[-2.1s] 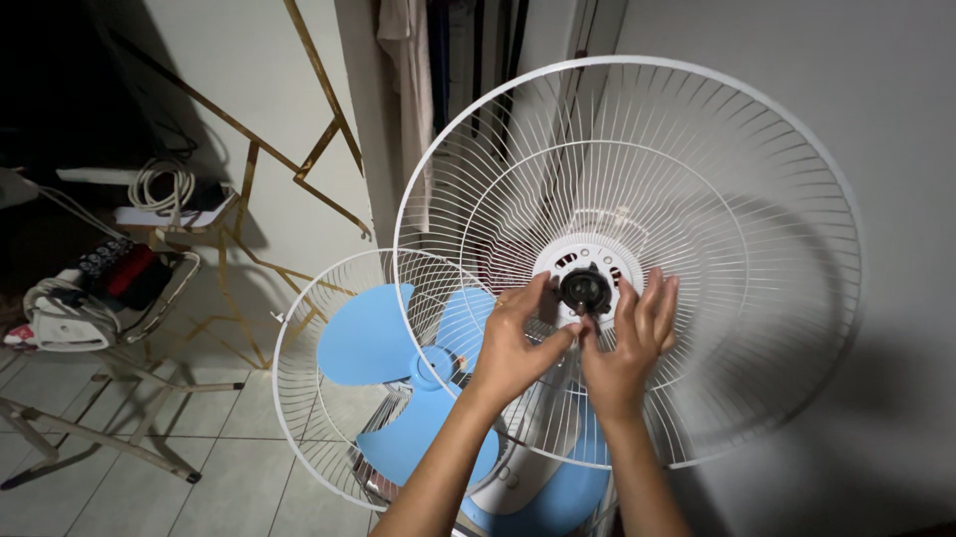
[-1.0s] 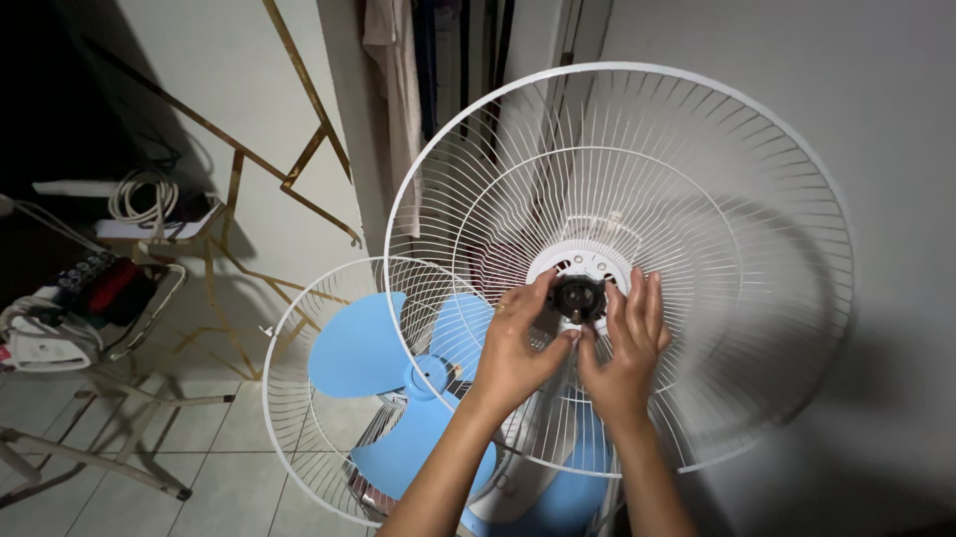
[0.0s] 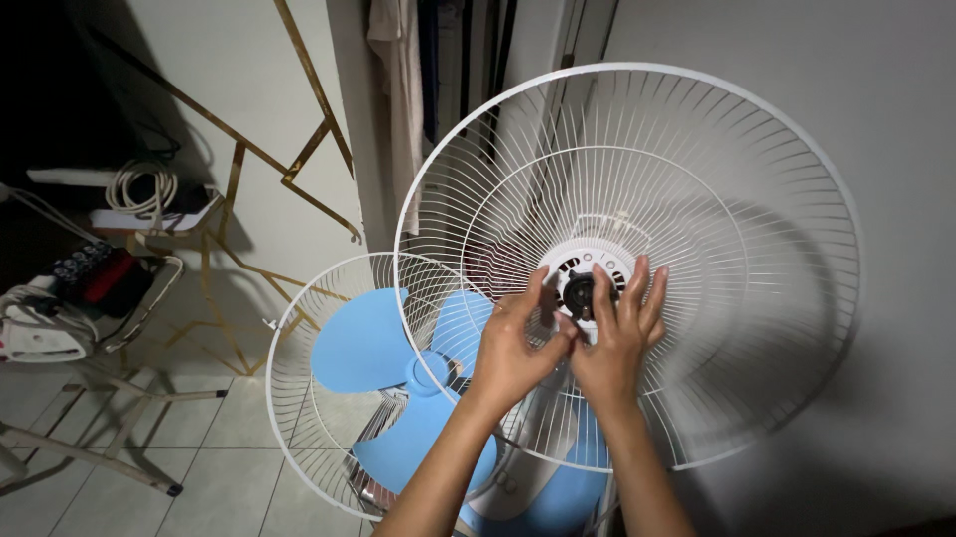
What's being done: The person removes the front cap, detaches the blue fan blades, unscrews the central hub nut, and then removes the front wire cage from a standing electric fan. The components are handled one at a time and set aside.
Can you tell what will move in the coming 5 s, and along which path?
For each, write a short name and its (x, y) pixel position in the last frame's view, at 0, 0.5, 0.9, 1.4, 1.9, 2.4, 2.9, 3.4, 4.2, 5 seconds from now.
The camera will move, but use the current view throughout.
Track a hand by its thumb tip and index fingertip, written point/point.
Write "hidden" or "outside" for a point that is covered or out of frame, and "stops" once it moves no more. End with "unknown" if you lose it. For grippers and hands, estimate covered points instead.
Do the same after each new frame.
left hand: (567, 335)/(544, 269) (589, 347)/(571, 268) (584, 344)/(560, 271) (583, 345)/(554, 271) (584, 342)/(564, 264) (575, 344)/(554, 267) (585, 338)/(566, 255) (586, 338)/(565, 257) (580, 334)/(555, 251) (584, 342)/(572, 262)
right hand: (558, 314)/(598, 268) (585, 318)/(612, 278) (598, 321)/(616, 281) (614, 310)/(624, 279) (600, 324)/(612, 285) (595, 324)/(583, 268) (563, 312)/(609, 264) (587, 322)/(617, 273) (587, 326)/(611, 287) (586, 317)/(604, 278)

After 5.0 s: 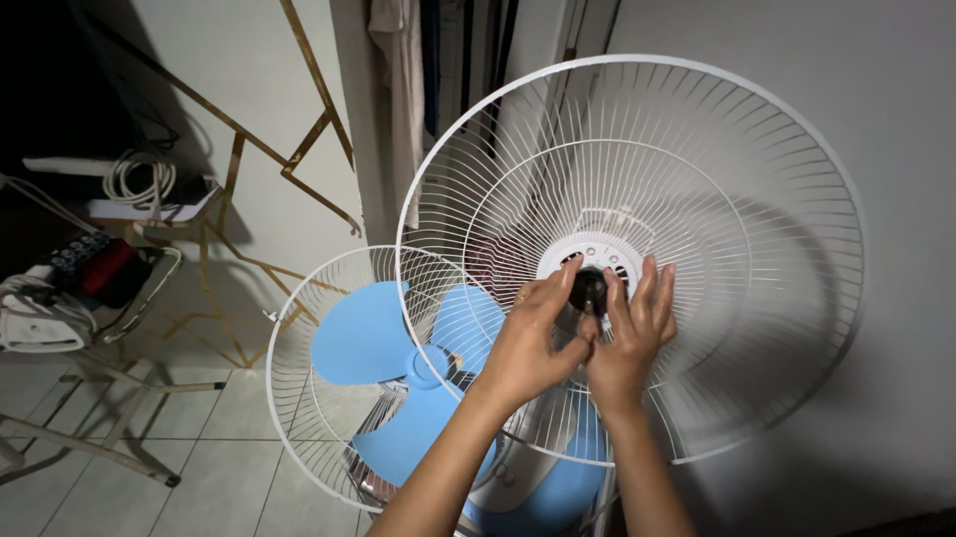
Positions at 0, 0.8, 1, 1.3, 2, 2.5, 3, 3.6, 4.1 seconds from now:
left hand: (585, 336)/(575, 255) (572, 338)/(554, 253) (584, 334)/(575, 251) (581, 342)/(589, 261) (580, 348)/(572, 262) (574, 328)/(558, 246) (602, 361)/(595, 262) (598, 356)/(572, 261) (581, 343)/(559, 251)
right hand: (588, 311)/(607, 272) (603, 317)/(629, 279) (575, 317)/(617, 280) (582, 306)/(607, 270) (604, 315)/(616, 271) (587, 320)/(619, 281) (568, 312)/(611, 270) (604, 317)/(618, 275) (607, 317)/(620, 279)

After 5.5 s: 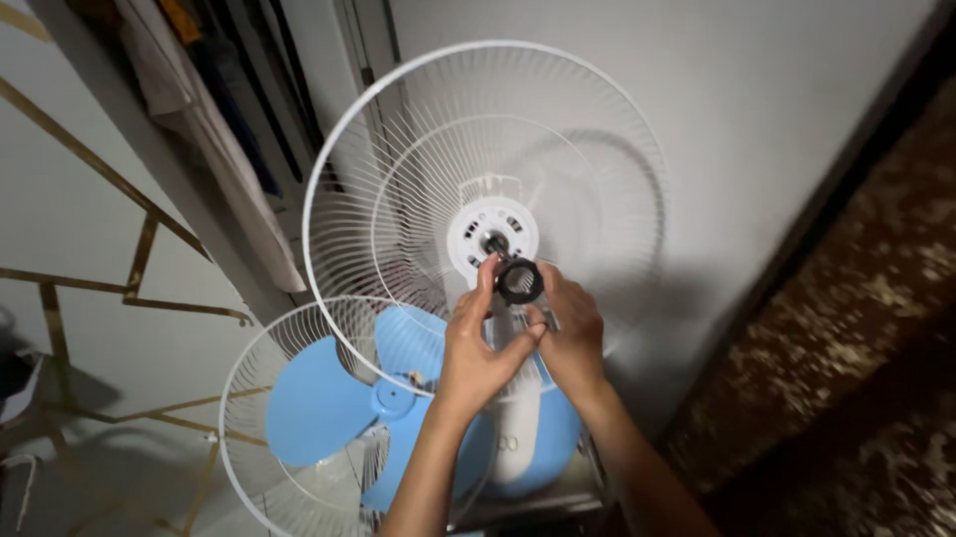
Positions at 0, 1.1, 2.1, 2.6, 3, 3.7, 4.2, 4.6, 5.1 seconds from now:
black plastic hub nut: (518, 280) (458, 349) (379, 423) (372, 438) (376, 456) stops
white wire fan cage with slotted hub plate: (491, 231) (491, 231) (491, 231) (491, 231) (491, 231) (491, 231) (488, 245) stops
left hand: (538, 331)/(491, 252) (463, 411)/(417, 325) (302, 398)/(306, 352) (296, 395)/(293, 340) (295, 400)/(294, 335) (317, 370)/(302, 315) (332, 335)/(329, 299) (328, 296)/(345, 277) (316, 292)/(349, 277)
right hand: (529, 307)/(541, 264) (448, 387)/(476, 332) (351, 434)/(358, 406) (342, 449)/(359, 421) (363, 443)/(378, 415) (471, 408)/(474, 403) (473, 303)/(483, 291) (452, 211)/(469, 178) (435, 225)/(447, 180)

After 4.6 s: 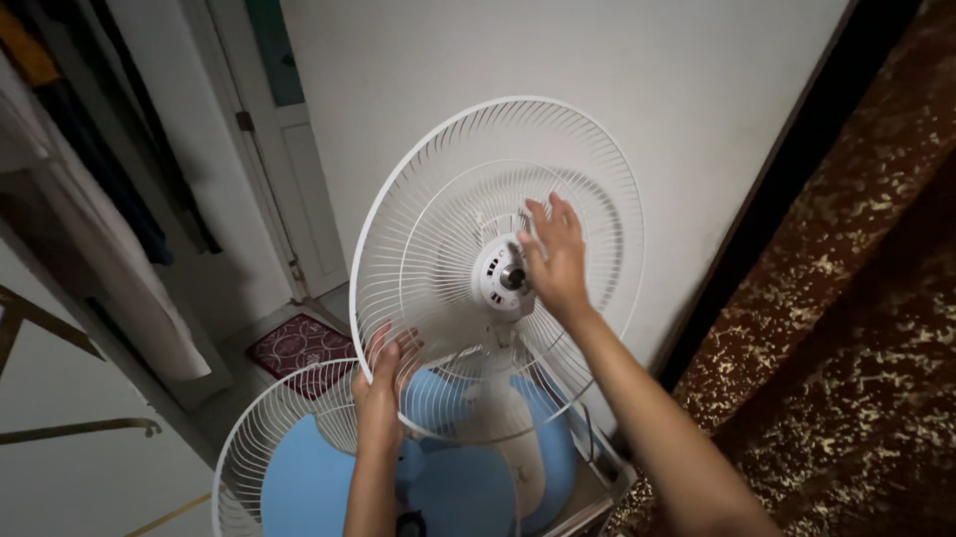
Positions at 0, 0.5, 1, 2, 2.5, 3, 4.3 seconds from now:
white wire fan cage with slotted hub plate: (503, 273) (502, 274) (503, 273) (507, 272) (507, 272) (507, 266) (530, 269)
left hand: (392, 345)/(389, 324) (377, 343)/(396, 322) (380, 343)/(399, 326) (371, 347)/(392, 330) (363, 347)/(385, 331) (352, 344)/(382, 326) (334, 353)/(365, 330)
right hand: (523, 235)/(529, 203) (493, 252)/(500, 209) (487, 251)/(499, 206) (557, 242)/(566, 209) (604, 340)/(643, 321) (622, 331)/(634, 316) (649, 359)/(663, 345)

